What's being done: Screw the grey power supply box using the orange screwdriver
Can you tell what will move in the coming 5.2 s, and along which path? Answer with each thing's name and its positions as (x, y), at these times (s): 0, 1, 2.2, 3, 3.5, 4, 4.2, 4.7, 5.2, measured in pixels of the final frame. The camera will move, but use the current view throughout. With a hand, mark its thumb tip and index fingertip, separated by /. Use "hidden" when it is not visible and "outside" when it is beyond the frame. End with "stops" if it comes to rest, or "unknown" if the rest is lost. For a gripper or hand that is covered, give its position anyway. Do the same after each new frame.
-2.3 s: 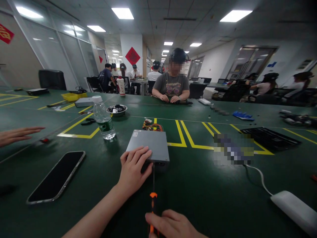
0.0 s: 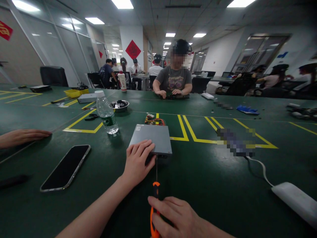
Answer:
orange and black screwdriver: (156, 191) hidden (179, 190) (169, 192) (171, 192) (172, 192) (171, 192) (168, 192) (171, 192)

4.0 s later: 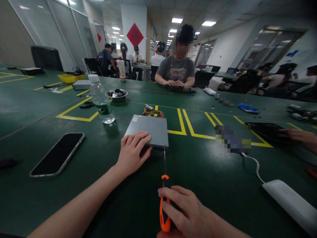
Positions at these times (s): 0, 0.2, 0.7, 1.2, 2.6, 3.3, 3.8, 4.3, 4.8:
orange and black screwdriver: (165, 184) (164, 183) (162, 183) (164, 184) (164, 183) (157, 184) (154, 182) stops
right hand: outside/(161, 209) (160, 233)/(157, 212) (159, 236)/(157, 214) (157, 228)/(160, 213) (155, 230)/(157, 211) (157, 237)/(152, 215) (153, 231)/(149, 211) (148, 228)/(148, 212) (148, 229)/(147, 213)

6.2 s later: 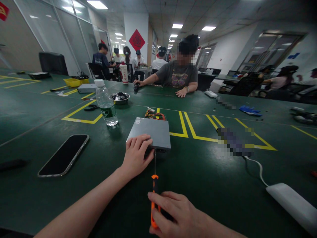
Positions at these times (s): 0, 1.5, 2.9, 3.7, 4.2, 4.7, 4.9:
right hand: (154, 227)/(153, 217) (154, 223)/(145, 212) (152, 229)/(148, 212) (155, 234)/(150, 210) (152, 228)/(145, 211) (151, 229)/(146, 209) (153, 231)/(151, 210)

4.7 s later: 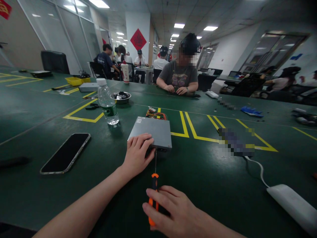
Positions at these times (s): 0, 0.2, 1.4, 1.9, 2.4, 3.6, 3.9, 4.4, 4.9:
orange and black screwdriver: (155, 182) (157, 182) (175, 182) (169, 184) stops
right hand: (152, 227)/(147, 207) (155, 229)/(152, 208) (179, 225)/(173, 212) (167, 231)/(166, 213) (170, 233)/(165, 211) (167, 235)/(164, 207) (166, 237)/(166, 209) (165, 234)/(165, 209) (165, 234)/(163, 206)

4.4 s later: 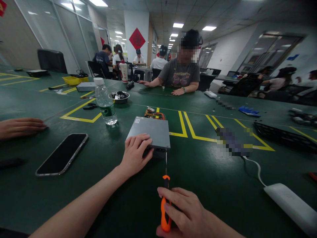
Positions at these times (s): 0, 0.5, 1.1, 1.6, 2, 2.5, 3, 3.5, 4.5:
right hand: (162, 235)/(163, 210) (162, 236)/(161, 207) (157, 232)/(154, 207) (158, 233)/(155, 208) (160, 232)/(155, 209) (159, 230)/(155, 210) (161, 231)/(159, 209) (160, 235)/(159, 210) (161, 229)/(163, 212)

